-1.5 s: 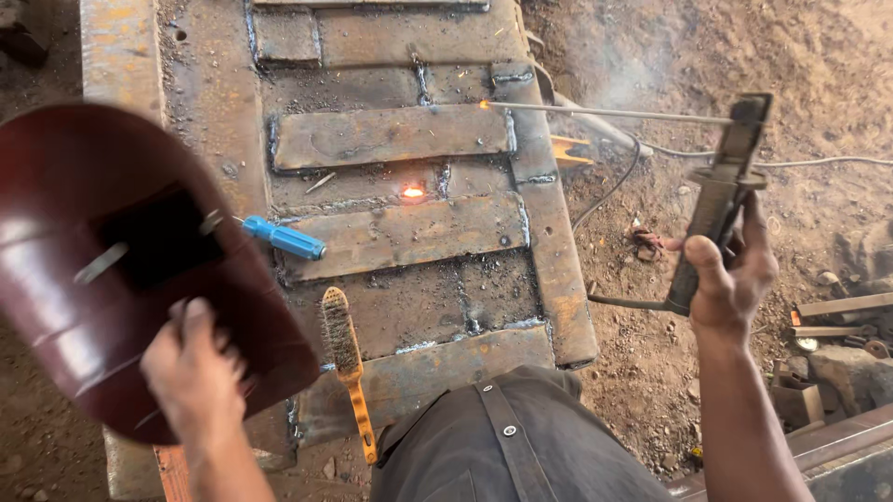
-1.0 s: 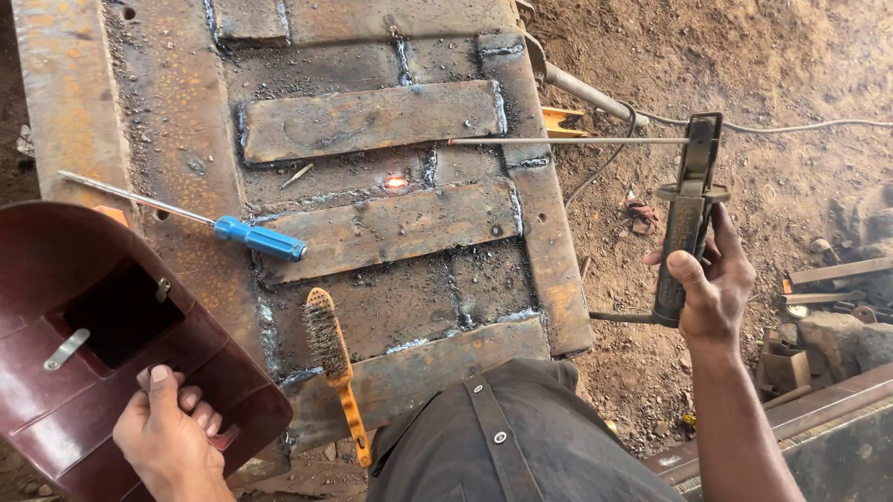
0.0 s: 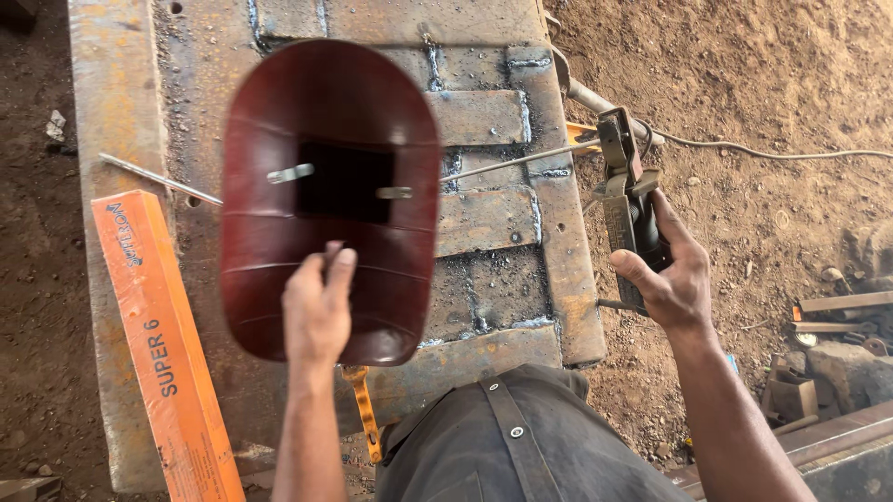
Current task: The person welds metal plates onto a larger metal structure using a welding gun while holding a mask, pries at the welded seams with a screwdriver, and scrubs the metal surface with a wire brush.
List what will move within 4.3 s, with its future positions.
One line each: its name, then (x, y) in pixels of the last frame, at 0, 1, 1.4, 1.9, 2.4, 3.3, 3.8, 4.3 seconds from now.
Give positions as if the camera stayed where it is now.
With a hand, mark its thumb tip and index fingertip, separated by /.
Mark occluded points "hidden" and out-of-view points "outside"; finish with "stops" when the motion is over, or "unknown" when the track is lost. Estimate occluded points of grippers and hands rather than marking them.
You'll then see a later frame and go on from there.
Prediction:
dark red welding mask: (331, 204) (403, 215) (405, 216) (406, 218) (389, 212) (370, 206) (419, 225) (411, 216)
black welding gun with electrode: (628, 206) (632, 198) (633, 198) (638, 197) (645, 199) (638, 200) stops
left hand: (347, 251)/(341, 254) (407, 249)/(397, 257) (407, 249)/(401, 262) (409, 251)/(401, 264) (396, 251)/(383, 250) (377, 248)/(367, 249) (417, 260)/(407, 264) (412, 249)/(402, 250)
right hand: (617, 259)/(656, 188) (616, 258)/(661, 179) (621, 258)/(665, 181) (626, 257)/(671, 181) (626, 256)/(675, 181) (625, 260)/(672, 185) (619, 254)/(666, 173) (620, 255)/(669, 179)

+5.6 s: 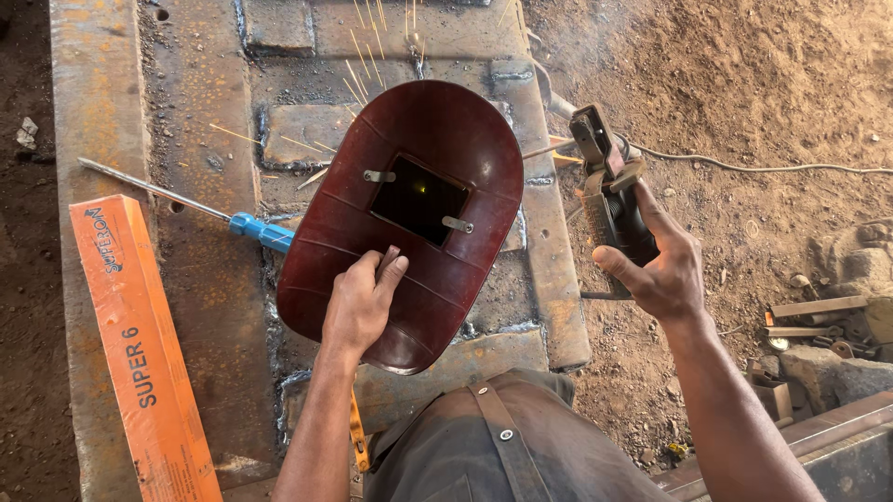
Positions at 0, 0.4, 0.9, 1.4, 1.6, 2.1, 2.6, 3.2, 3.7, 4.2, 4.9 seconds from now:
dark red welding mask: (402, 226) (401, 226) (402, 226) (401, 226) (402, 226) (400, 228) (403, 228) (401, 229) (383, 226) (73, 361) (50, 402)
black welding gun with electrode: (613, 198) (614, 200) (612, 198) (616, 199) (616, 198) (611, 197) (614, 198) (613, 197) (619, 202) (704, 268) (692, 350)
left hand: (402, 258)/(393, 259) (403, 257)/(392, 259) (402, 257)/(394, 260) (403, 257)/(393, 262) (403, 257)/(391, 258) (403, 258)/(393, 259) (404, 258)/(393, 260) (403, 258)/(391, 259) (385, 264)/(376, 261) (119, 385)/(139, 401) (114, 409)/(129, 428)
right hand: (601, 254)/(643, 183) (601, 258)/(644, 184) (603, 255)/(643, 183) (606, 257)/(646, 184) (605, 256)/(646, 183) (599, 254)/(642, 182) (601, 254)/(643, 181) (600, 256)/(644, 183) (608, 251)/(649, 182) (712, 258)/(704, 252) (692, 326)/(699, 331)

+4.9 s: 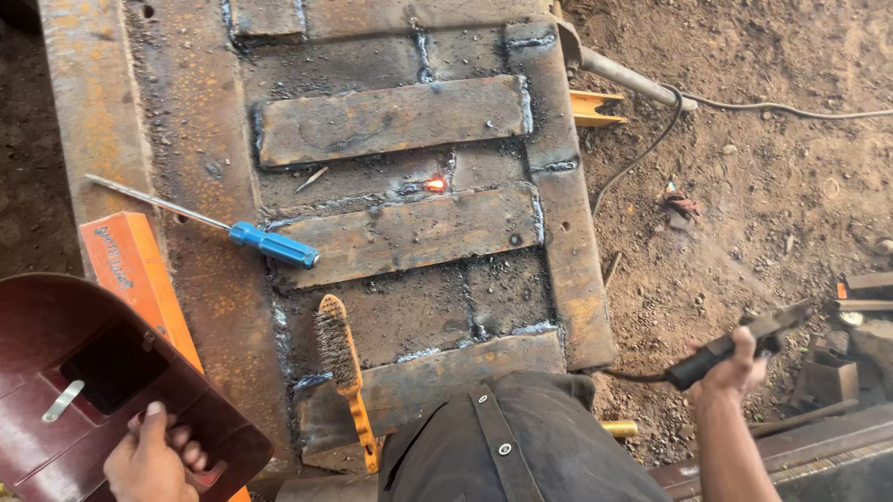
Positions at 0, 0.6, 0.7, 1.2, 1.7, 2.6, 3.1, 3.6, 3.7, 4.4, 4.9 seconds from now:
dark red welding mask: (98, 397) (176, 279) (206, 267) (252, 252) (349, 248) (373, 247) stops
black welding gun with electrode: (737, 346) (674, 186) (637, 190) (589, 204) (578, 202) stops
left hand: (154, 402)/(169, 418) (229, 304)/(249, 319) (254, 290)/(273, 304) (287, 275)/(309, 293) (362, 276)/(363, 283) (385, 274)/(380, 294) (383, 276)/(383, 287) stops
right hand: (738, 322)/(747, 323) (667, 226)/(675, 171) (625, 227)/(639, 173) (578, 251)/(607, 171) (563, 249)/(591, 172) (566, 252)/(599, 165) stops

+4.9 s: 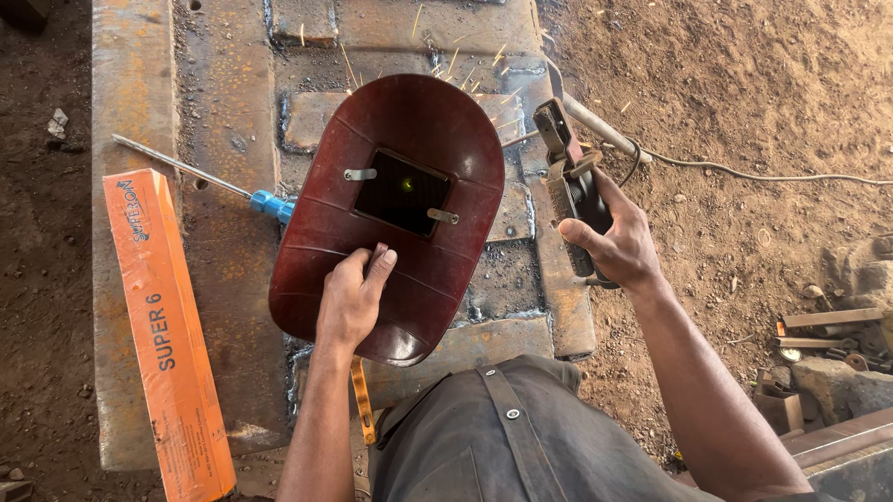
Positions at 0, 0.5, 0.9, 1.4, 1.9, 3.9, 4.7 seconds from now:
dark red welding mask: (386, 219) (386, 219) (386, 219) (385, 220) (198, 269) (149, 360) (149, 360)
black welding gun with electrode: (573, 190) (571, 187) (575, 189) (575, 188) (697, 206) (681, 365) (683, 360)
blue-handled screwdriver: (229, 188) (229, 188) (229, 188) (229, 188) (229, 188) (413, 231) (428, 227)
left hand: (392, 246)/(387, 265) (393, 247)/(387, 267) (393, 247)/(385, 267) (391, 248)/(385, 269) (231, 296)/(253, 310) (464, 245)/(464, 254) (477, 251)/(481, 252)
right hand: (563, 227)/(588, 163) (563, 225)/(584, 162) (564, 229)/(586, 165) (567, 227)/(587, 166) (699, 218)/(687, 194) (682, 322)/(685, 340) (675, 321)/(685, 334)

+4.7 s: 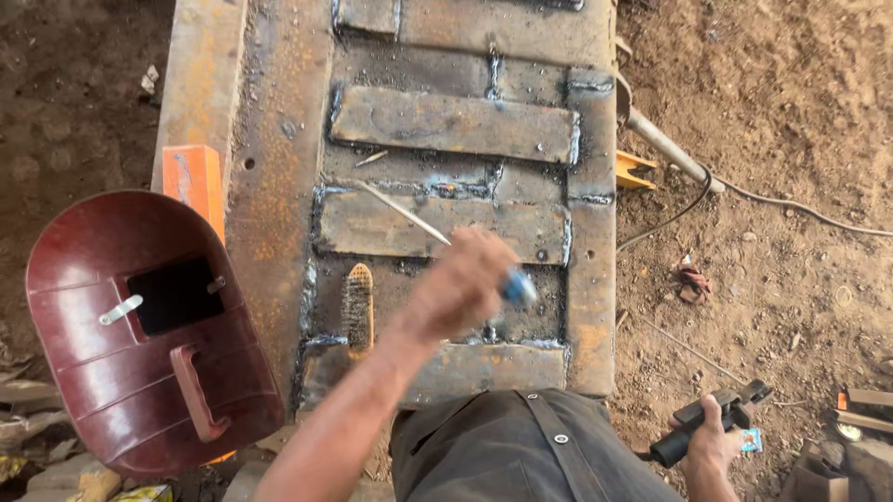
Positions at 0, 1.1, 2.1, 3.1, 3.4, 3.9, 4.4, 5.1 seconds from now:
black welding gun with electrode: (709, 423) (707, 433) (706, 419) (699, 444) (727, 451) (743, 455) (737, 455) hidden
blue-handled screwdriver: (449, 243) (455, 240) (469, 314) stops
orange wire brush: (360, 332) (360, 332) (350, 339) (337, 184) (337, 173) (273, 157) (337, 176) (240, 166)
left hand: (498, 273)/(501, 275) (539, 264)/(526, 276) (371, 374)/(333, 365) (295, 183)/(312, 174) (304, 167)/(300, 168) (279, 159)/(284, 161) (284, 152)/(280, 153) (224, 237)/(209, 223)
right hand: (708, 380)/(717, 394) (706, 387)/(727, 398) (705, 378)/(710, 396) (698, 396)/(710, 408) (721, 407)/(732, 423) (735, 409)/(752, 418) (731, 410)/(743, 427) (716, 391)/(742, 410)

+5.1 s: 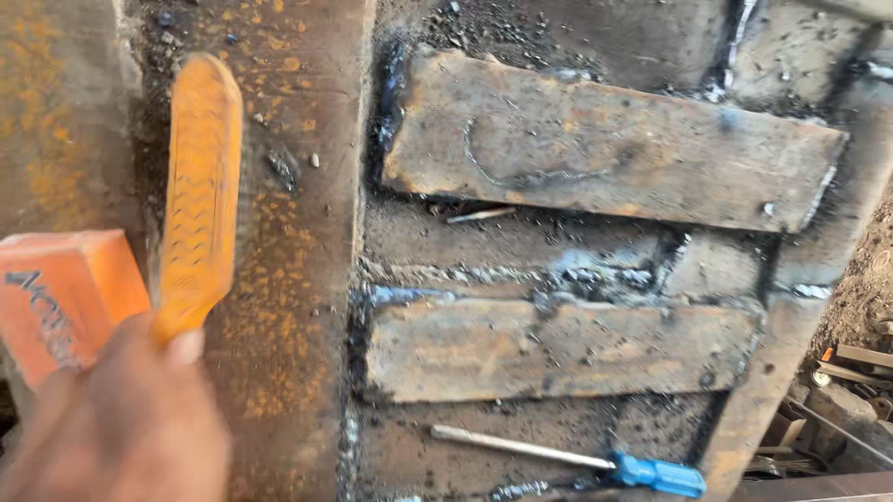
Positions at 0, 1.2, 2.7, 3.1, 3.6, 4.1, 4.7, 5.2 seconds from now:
black welding gun with electrode: hidden (881, 416) (738, 355) (730, 350) (699, 370) (739, 369) (795, 398) (735, 363)
orange wire brush: (193, 265) (228, 293) (228, 293) (228, 293) (228, 293) (228, 293) hidden hidden
left hand: (183, 352)/(148, 326) (195, 474)/(221, 463) (426, 432)/(431, 409) (433, 420)/(436, 406) (413, 412)/(419, 405) (405, 417)/(409, 414) (335, 413)/(361, 405) (235, 437)/(283, 419)
right hand: (803, 465)/(814, 474) outside (716, 436)/(753, 292) (695, 425)/(739, 302) (679, 455)/(741, 305) (717, 462)/(737, 304) outside/(774, 326) (708, 460)/(756, 298)

